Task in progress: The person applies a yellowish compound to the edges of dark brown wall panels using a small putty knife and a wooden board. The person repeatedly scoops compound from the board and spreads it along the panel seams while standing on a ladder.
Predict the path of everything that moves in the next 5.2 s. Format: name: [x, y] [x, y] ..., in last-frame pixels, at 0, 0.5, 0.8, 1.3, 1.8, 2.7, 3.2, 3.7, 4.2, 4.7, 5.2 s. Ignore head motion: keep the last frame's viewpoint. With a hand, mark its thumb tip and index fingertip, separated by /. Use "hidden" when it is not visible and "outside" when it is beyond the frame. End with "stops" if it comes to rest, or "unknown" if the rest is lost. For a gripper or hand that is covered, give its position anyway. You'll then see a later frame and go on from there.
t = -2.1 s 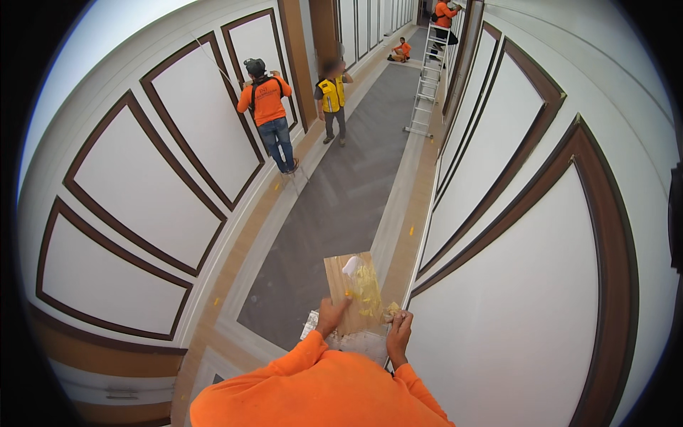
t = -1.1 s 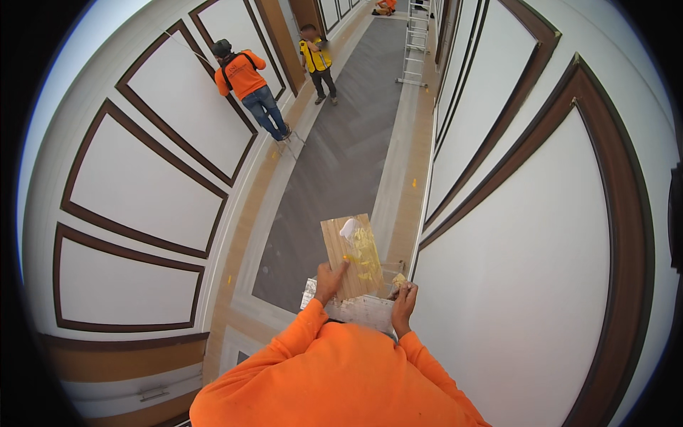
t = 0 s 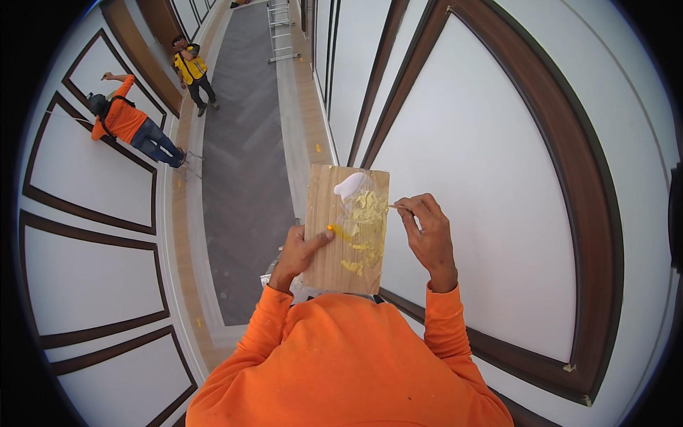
small putty knife: [397, 206] [408, 212] [405, 201] [394, 212] [413, 209] [447, 264] [534, 415] outside outside outside outside
left hand: [330, 232]/[333, 234] [329, 227]/[334, 229] [329, 228]/[333, 228] [331, 222]/[336, 225] [331, 221]/[335, 225] [328, 224]/[327, 227] [333, 226]/[333, 236] [340, 221]/[340, 232] [343, 220]/[343, 230] [336, 224]/[338, 234] [331, 220]/[334, 227]
right hand: [403, 211]/[400, 205] [415, 214]/[414, 208] [407, 205]/[407, 199] [400, 218]/[399, 211] [418, 218]/[418, 209] [457, 270]/[452, 258] [528, 421]/[538, 417] outside outside outside outside

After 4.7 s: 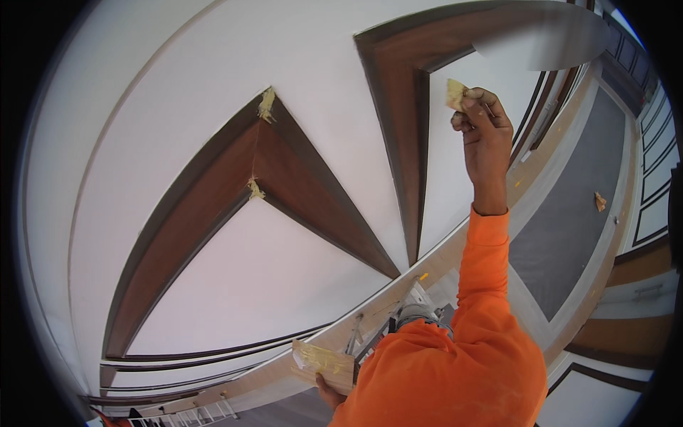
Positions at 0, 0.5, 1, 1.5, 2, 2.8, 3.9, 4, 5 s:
wooden mixing board: [323, 365] [323, 365] [324, 364] [322, 364] [323, 366] [323, 367] [330, 350] stops
small putty knife: [457, 95] [471, 94] [411, 64] [382, 51] [383, 47] [378, 52] hidden hidden hidden
left hand: [316, 375]/[328, 366] [317, 377]/[326, 368] [317, 377]/[327, 368] [316, 376]/[327, 368] [315, 377]/[327, 367] [316, 377]/[326, 368] [325, 357]/[337, 353] [324, 355]/[338, 352] [328, 358]/[330, 351]
right hand: [469, 101]/[469, 90] [473, 100]/[469, 85] [415, 73]/[429, 51] [384, 67]/[384, 66] [390, 68]/[391, 62] [378, 74]/[377, 71] unknown

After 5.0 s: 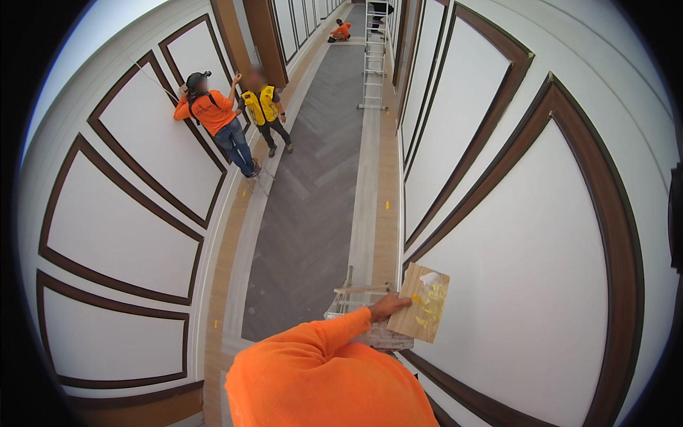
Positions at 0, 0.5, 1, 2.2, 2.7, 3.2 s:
wooden mixing board: [419, 303] [420, 303] [419, 301] [408, 284] [413, 291] [412, 293]
small putty knife: hidden hidden hidden [510, 378] [504, 380] [552, 406]
left hand: [411, 302]/[413, 302] [411, 302]/[412, 303] [411, 301]/[411, 302] [395, 287]/[398, 288] [399, 293]/[399, 294] [401, 292]/[404, 294]

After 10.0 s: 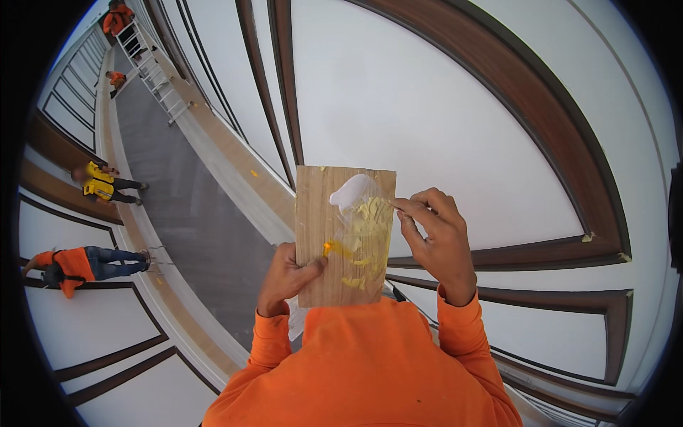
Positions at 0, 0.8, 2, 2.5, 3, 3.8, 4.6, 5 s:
wooden mixing board: [344, 235] [347, 240] hidden hidden [323, 239] [331, 246] stops
small putty knife: [395, 204] [403, 233] [578, 342] [591, 323] [592, 345] [599, 327] [603, 334] [601, 321]
right hand: [406, 216]/[396, 202] [414, 233]/[409, 227] [573, 355]/[579, 346] [590, 329]/[592, 326] [588, 358]/[591, 344] [598, 332]/[605, 332] [602, 338]/[606, 341] [596, 328]/[603, 326]

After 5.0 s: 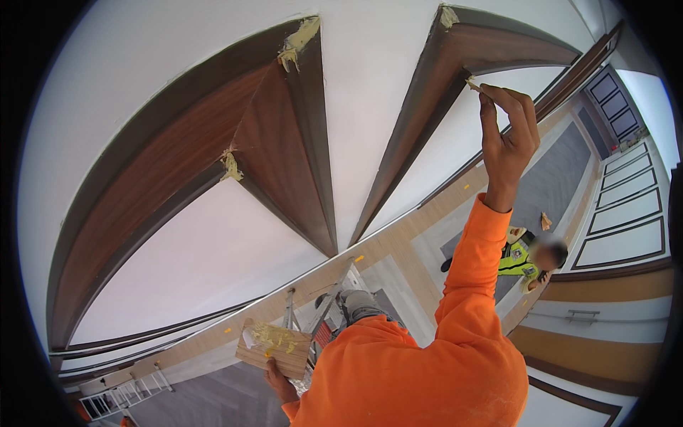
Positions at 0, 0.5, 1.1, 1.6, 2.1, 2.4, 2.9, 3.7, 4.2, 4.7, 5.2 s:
small putty knife: [476, 86] [489, 85] [489, 76] [479, 76] [487, 76] [487, 76] [505, 71] [525, 88] [483, 78] [471, 79] [480, 69]
right hand: [484, 98]/[488, 88] [493, 89]/[498, 78] [496, 78]/[496, 64] [491, 87]/[491, 75] [492, 88]/[491, 74] [495, 90]/[494, 74] [516, 72]/[519, 59] [546, 104]/[516, 79] [487, 77]/[496, 79] [477, 75]/[484, 76] [496, 65]/[505, 69]

